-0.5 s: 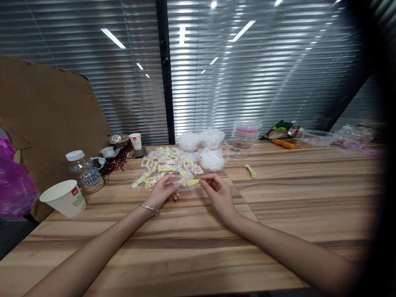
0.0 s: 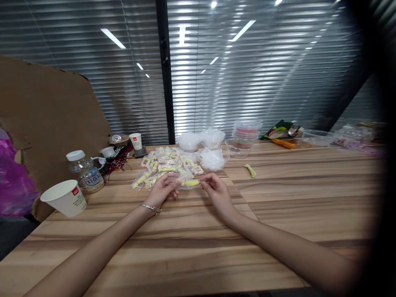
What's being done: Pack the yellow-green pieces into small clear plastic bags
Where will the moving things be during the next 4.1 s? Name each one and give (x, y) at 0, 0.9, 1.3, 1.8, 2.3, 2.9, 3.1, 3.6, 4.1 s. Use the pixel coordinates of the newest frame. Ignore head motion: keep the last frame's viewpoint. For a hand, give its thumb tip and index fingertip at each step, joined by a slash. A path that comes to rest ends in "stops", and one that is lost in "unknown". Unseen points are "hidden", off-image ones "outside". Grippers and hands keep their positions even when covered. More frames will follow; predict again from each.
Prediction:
small clear plastic bag: (184, 182) (187, 182) (187, 182) (184, 188) stops
left hand: (179, 181)/(179, 177) (181, 185)/(181, 180) (183, 186)/(183, 186) (180, 183)/(181, 180) (184, 189)/(184, 184) stops
right hand: (201, 181)/(202, 182) (200, 184)/(200, 185) (200, 183)/(201, 184) (195, 188)/(193, 189) (195, 191)/(195, 191) (196, 188)/(196, 189) (196, 187)/(198, 187) (197, 184)/(199, 185) (199, 182)/(201, 184)

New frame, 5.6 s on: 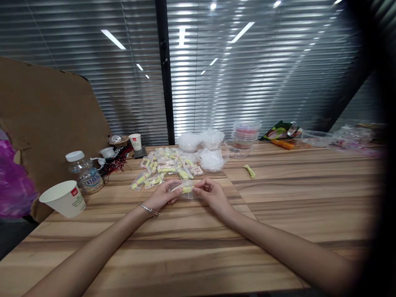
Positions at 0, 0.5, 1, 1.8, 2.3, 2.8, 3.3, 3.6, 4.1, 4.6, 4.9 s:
right hand: (193, 188)/(199, 189) (194, 188)/(193, 187) (195, 188)/(195, 186) (193, 190)/(194, 188) (194, 189)/(194, 183) (194, 189)/(193, 182) (194, 190)/(193, 182) (194, 189)/(193, 182) (194, 189)/(193, 182) (193, 190)/(188, 182) (193, 190)/(188, 183)

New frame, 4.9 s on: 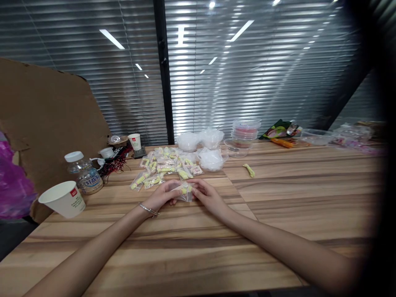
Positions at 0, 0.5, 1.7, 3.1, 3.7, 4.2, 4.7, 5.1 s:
left hand: (183, 191)/(185, 187) (184, 193)/(187, 186) (188, 201)/(194, 183) (185, 190)/(186, 194) (185, 192)/(187, 192) (185, 192)/(187, 193) (185, 192)/(187, 187) (185, 192)/(187, 191)
right hand: (192, 190)/(187, 183) (192, 189)/(190, 185) (193, 186)/(193, 186) (192, 186)/(193, 192) stops

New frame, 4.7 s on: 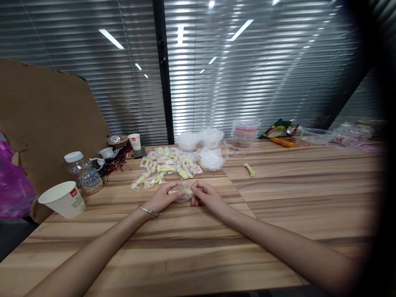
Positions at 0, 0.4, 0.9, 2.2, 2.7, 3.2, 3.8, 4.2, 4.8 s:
small clear plastic bag: (182, 192) (182, 193) (182, 193) (182, 194) (182, 198) (180, 200) stops
yellow-green piece: (187, 191) (187, 192) (187, 193) (187, 193) (188, 196) (186, 198) stops
left hand: (185, 191)/(187, 186) (185, 192)/(188, 191) (186, 192)/(187, 192) (186, 192)/(187, 192) stops
right hand: (191, 187)/(194, 193) (191, 187)/(193, 194) (191, 188)/(193, 194) (191, 189)/(192, 195) (190, 189)/(191, 198) (192, 197)/(184, 201) (189, 199)/(186, 204) stops

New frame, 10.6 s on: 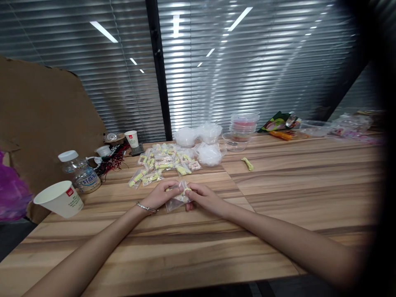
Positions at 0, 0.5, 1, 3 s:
small clear plastic bag: (178, 196) (179, 197) (178, 199) (177, 183)
yellow-green piece: (185, 193) (184, 197) (183, 199) (179, 184)
yellow-green piece: (248, 163) (248, 163) (248, 163) (235, 156)
left hand: (183, 188)/(182, 194) (184, 190)/(184, 194) (184, 190)/(184, 194) (173, 182)/(175, 176)
right hand: (186, 191)/(183, 198) (186, 191)/(185, 199) (187, 191)/(186, 200) (234, 155)/(234, 153)

